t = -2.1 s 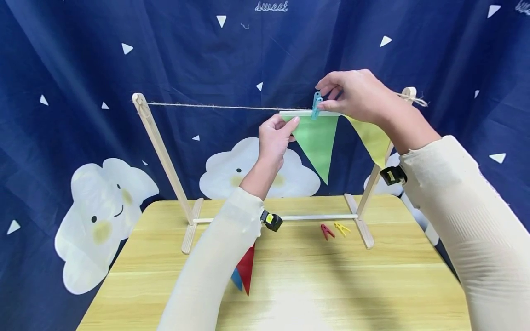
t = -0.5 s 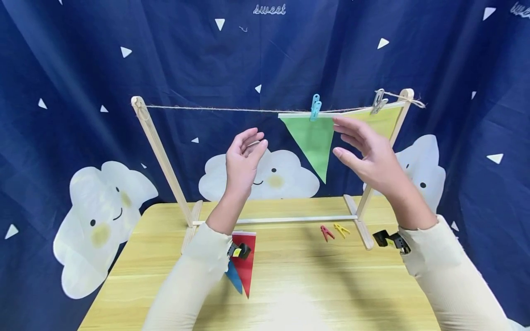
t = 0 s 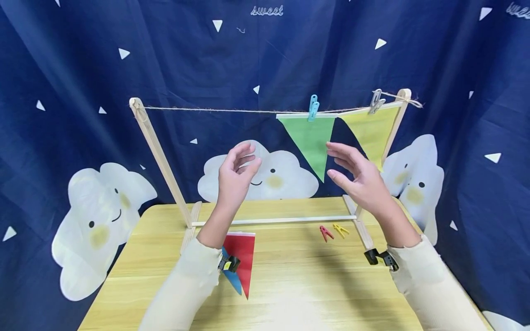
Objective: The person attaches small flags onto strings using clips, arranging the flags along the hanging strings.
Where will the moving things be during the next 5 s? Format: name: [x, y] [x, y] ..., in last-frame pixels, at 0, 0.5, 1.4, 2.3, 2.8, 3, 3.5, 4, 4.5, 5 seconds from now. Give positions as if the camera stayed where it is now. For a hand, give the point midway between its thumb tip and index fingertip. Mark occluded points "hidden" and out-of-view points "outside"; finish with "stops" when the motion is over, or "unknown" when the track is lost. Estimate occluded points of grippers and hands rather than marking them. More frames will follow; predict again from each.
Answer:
red triangular flag: [243, 255] [243, 255] [243, 255] [243, 255] [243, 255] [243, 255] [243, 255] [243, 255] [243, 255] [232, 243]
left hand: [253, 152] [253, 174] [245, 206] [233, 227] [225, 233] [224, 233] [224, 233] [223, 233] [224, 233] [223, 237]
right hand: [328, 159] [326, 184] [331, 209] [336, 227] [340, 228] [341, 228] [341, 231] stops

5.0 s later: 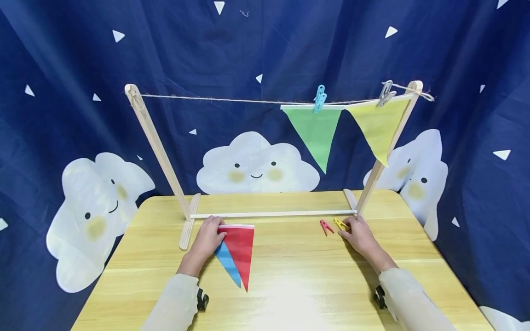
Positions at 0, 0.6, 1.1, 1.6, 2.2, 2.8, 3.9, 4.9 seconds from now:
red triangular flag: [241, 248] [242, 249] [243, 248] [243, 248] [243, 246] [243, 241] [243, 231] [239, 216]
yellow clothespin: [341, 224] [340, 224] [340, 224] [341, 223] [342, 222] [339, 213] [327, 201] [317, 189]
left hand: [223, 231] [225, 231] [227, 229] [228, 227] [229, 225] [229, 220] [229, 211] [227, 201]
right hand: [341, 229] [342, 231] [342, 231] [342, 230] [344, 227] [342, 216] [330, 203] [321, 193]

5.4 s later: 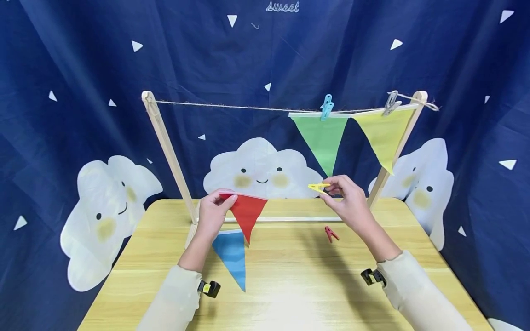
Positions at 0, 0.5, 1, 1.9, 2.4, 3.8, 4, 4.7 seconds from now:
red triangular flag: [247, 211] [248, 201] [250, 192] [250, 177] [250, 166] [260, 148] [262, 146] [266, 143]
yellow clothespin: [319, 188] [316, 177] [313, 168] [308, 146] [307, 135] [287, 101] [284, 101] [278, 101]
left hand: [234, 195] [232, 184] [235, 176] [234, 158] [235, 145] [240, 124] [242, 123] [247, 118]
right hand: [322, 191] [320, 179] [317, 169] [312, 145] [312, 135] [288, 99] [285, 97] [278, 96]

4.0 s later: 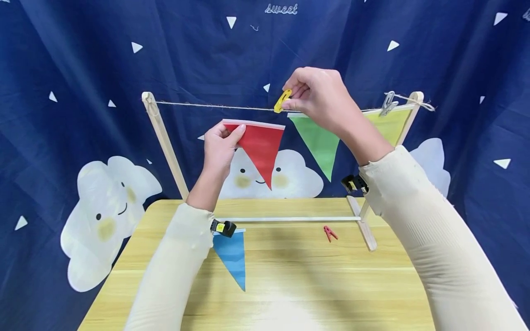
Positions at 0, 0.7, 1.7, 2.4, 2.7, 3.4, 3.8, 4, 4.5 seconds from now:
yellow clothespin: [282, 101] [277, 102] [273, 105] [271, 107] [270, 109] stops
left hand: [242, 123] [247, 118] [245, 115] [247, 113] [247, 112] [245, 116] stops
right hand: [283, 98] [276, 97] [270, 97] [268, 100] [267, 102] [265, 106] [264, 104] stops

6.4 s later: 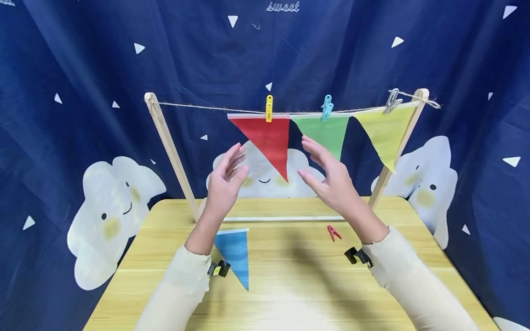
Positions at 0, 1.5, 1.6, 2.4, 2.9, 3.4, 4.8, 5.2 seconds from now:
left hand: [242, 156] [244, 213] [241, 216] [226, 227] [222, 231] [218, 234] [220, 239] [222, 239]
right hand: [300, 157] [327, 218] [328, 222] [331, 232] [332, 237] stops

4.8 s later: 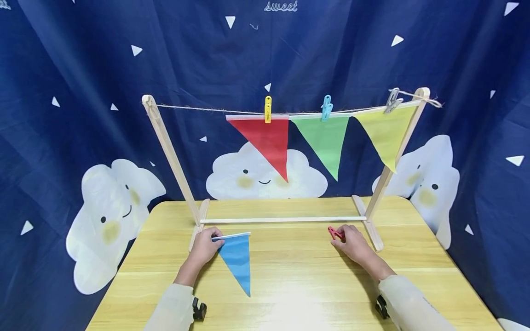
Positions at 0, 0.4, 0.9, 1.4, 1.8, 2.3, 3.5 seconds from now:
blue triangular flag: [237, 257] [240, 257] [240, 256] [239, 254] [238, 248] [235, 240] [234, 216]
red clothespin: [335, 234] [335, 233] [335, 234] [335, 232] [334, 229] [330, 216] [312, 195]
left hand: [221, 241] [223, 241] [223, 239] [222, 234] [223, 228] [219, 221] [215, 205]
right hand: [335, 241] [335, 241] [334, 241] [335, 239] [335, 234] [332, 220] [316, 198]

